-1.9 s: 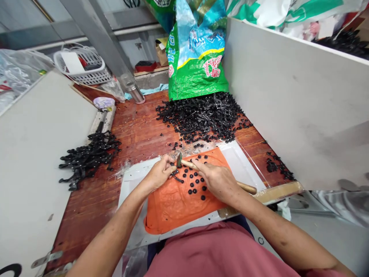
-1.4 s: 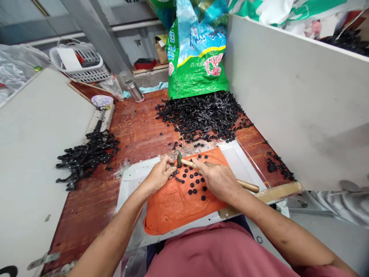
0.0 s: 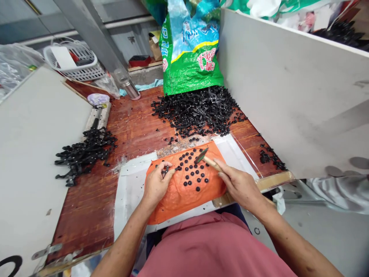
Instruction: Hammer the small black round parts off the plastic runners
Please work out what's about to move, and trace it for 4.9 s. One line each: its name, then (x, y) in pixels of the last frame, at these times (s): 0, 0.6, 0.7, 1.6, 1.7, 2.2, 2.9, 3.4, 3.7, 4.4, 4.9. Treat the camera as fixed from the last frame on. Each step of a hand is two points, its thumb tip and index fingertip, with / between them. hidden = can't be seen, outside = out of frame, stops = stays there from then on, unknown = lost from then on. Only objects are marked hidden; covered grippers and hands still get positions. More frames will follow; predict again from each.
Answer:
small hammer with wooden handle: (215, 166) (197, 171) (197, 171) (190, 160) (187, 162) (220, 159) (233, 165) (199, 167) (199, 167) (233, 160) (233, 161)
black plastic runner: (170, 170) (167, 171) (167, 171) (174, 175) (175, 175) (174, 165) (175, 164) (175, 164) (175, 165) hidden hidden
left hand: (174, 170)/(171, 168) (174, 170)/(173, 168) (174, 170)/(172, 167) (164, 182)/(165, 173) (160, 182)/(162, 173) (170, 163)/(171, 170) (171, 163)/(172, 168) (171, 163)/(174, 167) (171, 163)/(173, 168) (99, 121)/(97, 120) (186, 127)/(186, 124)
right hand: (222, 174)/(215, 160) (207, 176)/(193, 163) (206, 176)/(193, 163) (190, 172)/(188, 173) (189, 175)/(187, 175) (217, 166)/(215, 166) (232, 170)/(229, 167) (207, 170)/(195, 158) (208, 172)/(194, 159) (238, 165)/(233, 154) (237, 166)/(232, 155)

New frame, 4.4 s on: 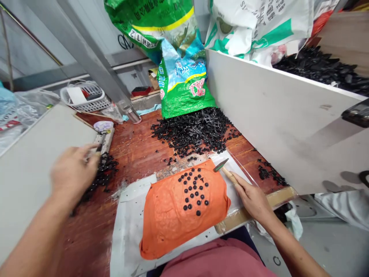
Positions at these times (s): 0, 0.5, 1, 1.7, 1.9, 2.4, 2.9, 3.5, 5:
black plastic runner: hidden hidden (181, 152) (159, 158) (156, 167) (156, 184) (169, 189) (175, 186) (176, 187)
left hand: (102, 151)/(101, 149) (183, 147)/(184, 144) (182, 147)/(184, 147) (166, 149)/(164, 153) (159, 168)/(159, 174) (157, 188)/(155, 194) (169, 187)/(169, 195) (175, 181)/(176, 191) (175, 182)/(174, 193)

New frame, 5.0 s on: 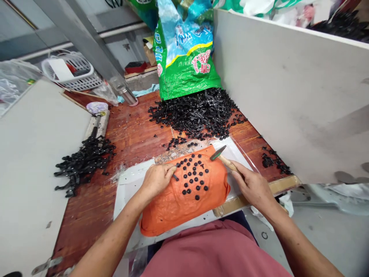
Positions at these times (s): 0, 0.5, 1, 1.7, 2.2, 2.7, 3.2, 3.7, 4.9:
small hammer with wooden handle: (230, 165) (195, 166) (205, 151) (231, 166) (231, 165) (202, 160) (197, 162) (195, 160) (211, 162)
black plastic runner: (174, 172) (173, 174) (168, 166) (176, 161) (176, 162) (176, 162) (174, 161) (167, 172) (170, 190)
left hand: (174, 167)/(172, 178) (173, 168)/(170, 178) (166, 166)/(168, 160) (175, 163)/(177, 165) (176, 164)/(179, 165) (176, 165)/(178, 164) (176, 165)/(178, 165) (170, 161)/(173, 160) (170, 173)/(172, 179)
right hand: (232, 171)/(227, 160) (201, 168)/(191, 156) (210, 161)/(202, 145) (236, 173)/(231, 161) (236, 172)/(231, 161) (209, 166)/(200, 153) (203, 167)/(194, 156) (198, 170)/(195, 168) (207, 174)/(204, 171)

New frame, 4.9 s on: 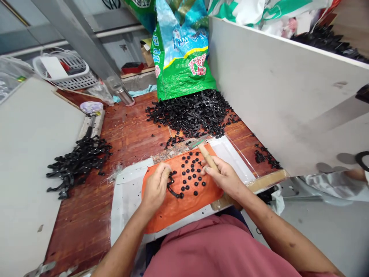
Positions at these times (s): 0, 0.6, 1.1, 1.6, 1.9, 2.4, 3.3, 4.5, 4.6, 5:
small hammer with wooden handle: (209, 158) (222, 165) (215, 166) (200, 161) (197, 166) (202, 160) (216, 153) (228, 161) (230, 162) (229, 157)
black plastic runner: (171, 185) (177, 176) (178, 178) (179, 179) (179, 178) (116, 152) stops
black plastic runner: hidden hidden hidden hidden hidden hidden hidden (167, 124) (160, 119) (163, 161)
left hand: (170, 169)/(172, 176) (175, 160)/(176, 166) (176, 161)/(175, 165) (175, 160)/(174, 162) (175, 160)/(175, 163) (142, 168)/(143, 170) (181, 186)/(180, 188) (163, 126)/(170, 124) (158, 122)/(161, 117) (159, 161)/(156, 153)
right hand: (205, 169)/(202, 167) (220, 174)/(217, 171) (219, 171)/(212, 164) (206, 170)/(197, 157) (202, 170)/(195, 160) (200, 164)/(199, 164) (215, 160)/(219, 165) (229, 166)/(229, 170) (230, 166)/(230, 170) (226, 164)/(231, 170)

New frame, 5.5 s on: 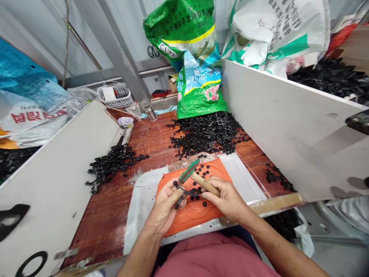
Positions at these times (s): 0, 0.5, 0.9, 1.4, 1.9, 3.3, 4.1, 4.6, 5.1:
small hammer with wooden handle: (205, 185) (229, 189) (240, 197) (240, 198) (214, 195) (243, 193) (215, 191) (208, 191) (195, 206)
black plastic runner: (187, 193) (179, 205) (186, 205) (188, 206) (189, 208) (186, 189) (186, 190) (185, 190) (188, 210)
left hand: (184, 187)/(184, 182) (178, 201)/(180, 210) (185, 201)/(186, 211) (187, 202)/(184, 213) (187, 200)/(186, 211) (186, 193)/(187, 194) (187, 193)/(185, 194) (185, 192)/(186, 193) (187, 190)/(188, 189)
right hand: (203, 193)/(207, 196) (227, 198)/(225, 197) (242, 205)/(237, 197) (242, 205)/(236, 197) (222, 207)/(210, 190) (247, 201)/(243, 187) (223, 200)/(213, 184) (216, 198)/(206, 185) (196, 222)/(197, 220)

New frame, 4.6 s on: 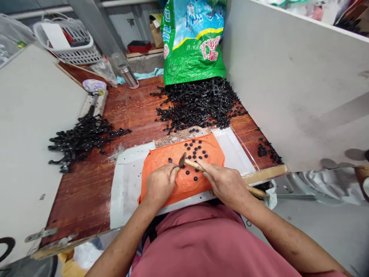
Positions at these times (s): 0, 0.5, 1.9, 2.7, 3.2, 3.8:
small hammer with wooden handle: (200, 167) (186, 183) (232, 170) (228, 170) (207, 177) (206, 174)
black plastic runner: (175, 165) (178, 187) (181, 181) stops
right hand: (209, 173)/(199, 160) (187, 198)/(188, 196) (230, 178)/(228, 177) (229, 177)/(224, 173) (215, 182)/(205, 169) (214, 180)/(204, 167)

